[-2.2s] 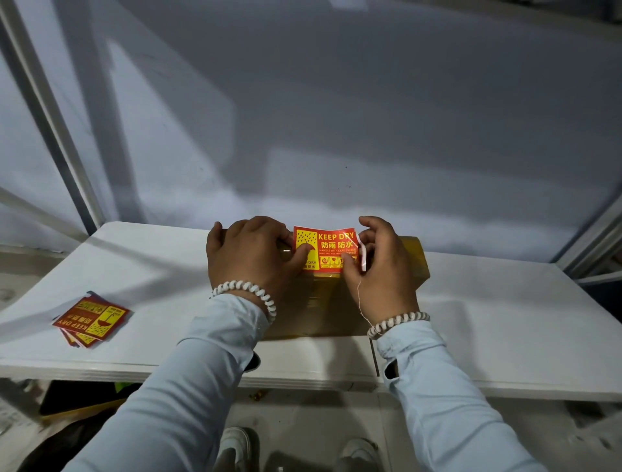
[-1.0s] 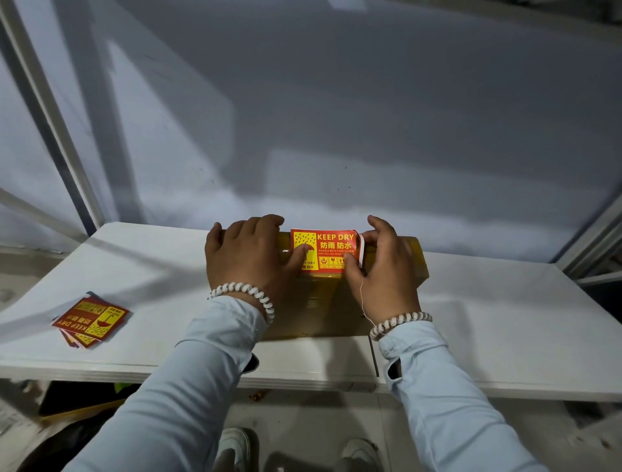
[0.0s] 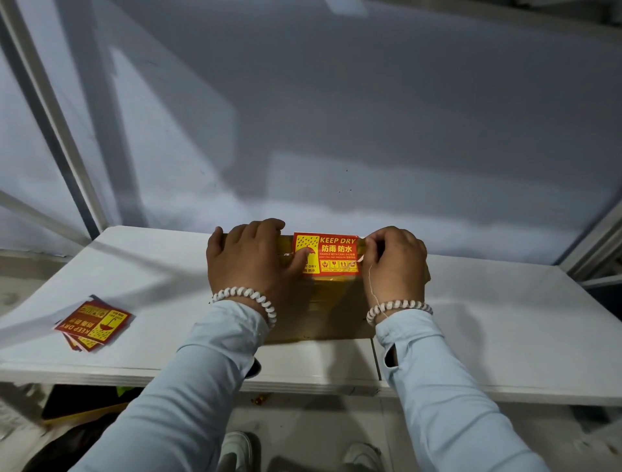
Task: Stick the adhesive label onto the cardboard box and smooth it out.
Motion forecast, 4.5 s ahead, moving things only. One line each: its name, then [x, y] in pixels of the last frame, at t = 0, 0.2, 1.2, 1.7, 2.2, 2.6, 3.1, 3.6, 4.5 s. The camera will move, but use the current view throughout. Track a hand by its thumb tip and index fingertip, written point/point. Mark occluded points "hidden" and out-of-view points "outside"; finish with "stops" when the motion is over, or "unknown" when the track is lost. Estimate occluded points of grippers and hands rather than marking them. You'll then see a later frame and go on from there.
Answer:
red-edged transparent film: hidden hidden [340, 243] [326, 249] [328, 247] [337, 248] [321, 247] [313, 245] [259, 228]
left hand: [307, 246]/[281, 223] [306, 247]/[280, 223] [306, 250]/[286, 241] [306, 246]/[301, 243] [332, 265]/[314, 261] [312, 254]/[313, 239] [326, 256]/[314, 246] [313, 249]/[307, 252] [255, 216]/[259, 224]
right hand: [373, 236]/[371, 242] [374, 237]/[371, 242] [366, 228]/[357, 239] [331, 233]/[327, 239] [337, 242]/[328, 240] [349, 238]/[338, 235] [330, 248]/[319, 242] [340, 247]/[329, 242] [347, 244]/[334, 240]

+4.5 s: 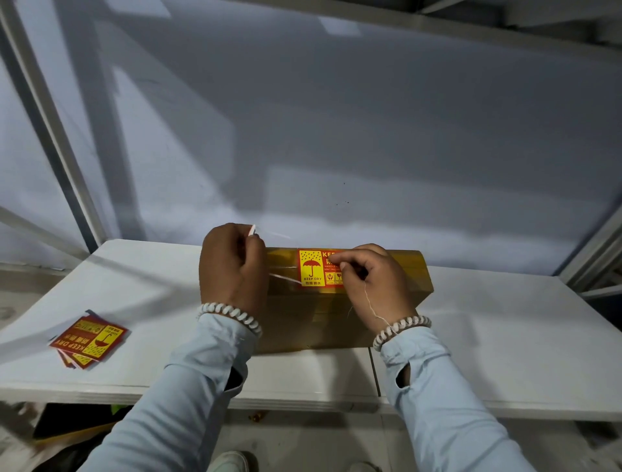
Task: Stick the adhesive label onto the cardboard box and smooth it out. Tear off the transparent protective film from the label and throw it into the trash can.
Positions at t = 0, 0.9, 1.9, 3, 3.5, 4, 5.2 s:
red-edged transparent film: [256, 243] [229, 231] [229, 222] [234, 220] [235, 220] [235, 221] [25, 404]
left hand: [251, 232]/[256, 239] [241, 234]/[230, 226] [267, 255]/[252, 232] [271, 260]/[258, 241] [272, 262]/[259, 245] [271, 266]/[259, 246] [51, 398]/[57, 401]
right hand: [343, 259]/[330, 255] [353, 256]/[338, 252] [332, 284]/[327, 254] [335, 291]/[334, 258] [363, 283]/[363, 253] [381, 280]/[404, 257] [387, 278]/[418, 257]

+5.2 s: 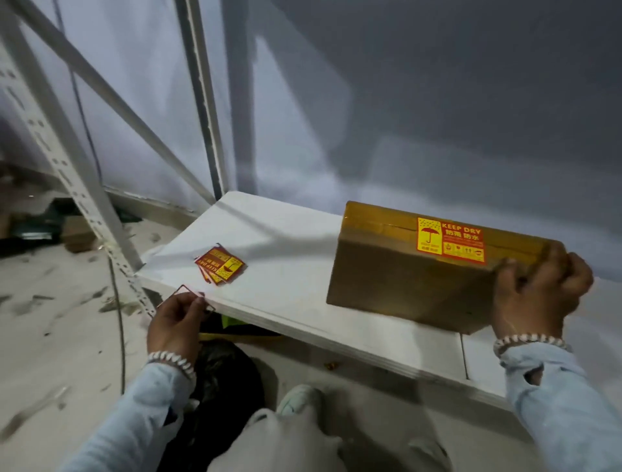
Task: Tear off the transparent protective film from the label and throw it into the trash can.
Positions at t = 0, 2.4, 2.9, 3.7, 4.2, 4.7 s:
brown taped cardboard box: [437, 266] [426, 265] [416, 270] [383, 296] [385, 288] [399, 277]
red-edged transparent film: [188, 298] hidden hidden [183, 409] hidden hidden
right hand: [510, 258]/[552, 243] [494, 286]/[526, 246] [468, 318]/[513, 269] [437, 353]/[459, 317] [434, 335]/[464, 322] [452, 332]/[475, 326]

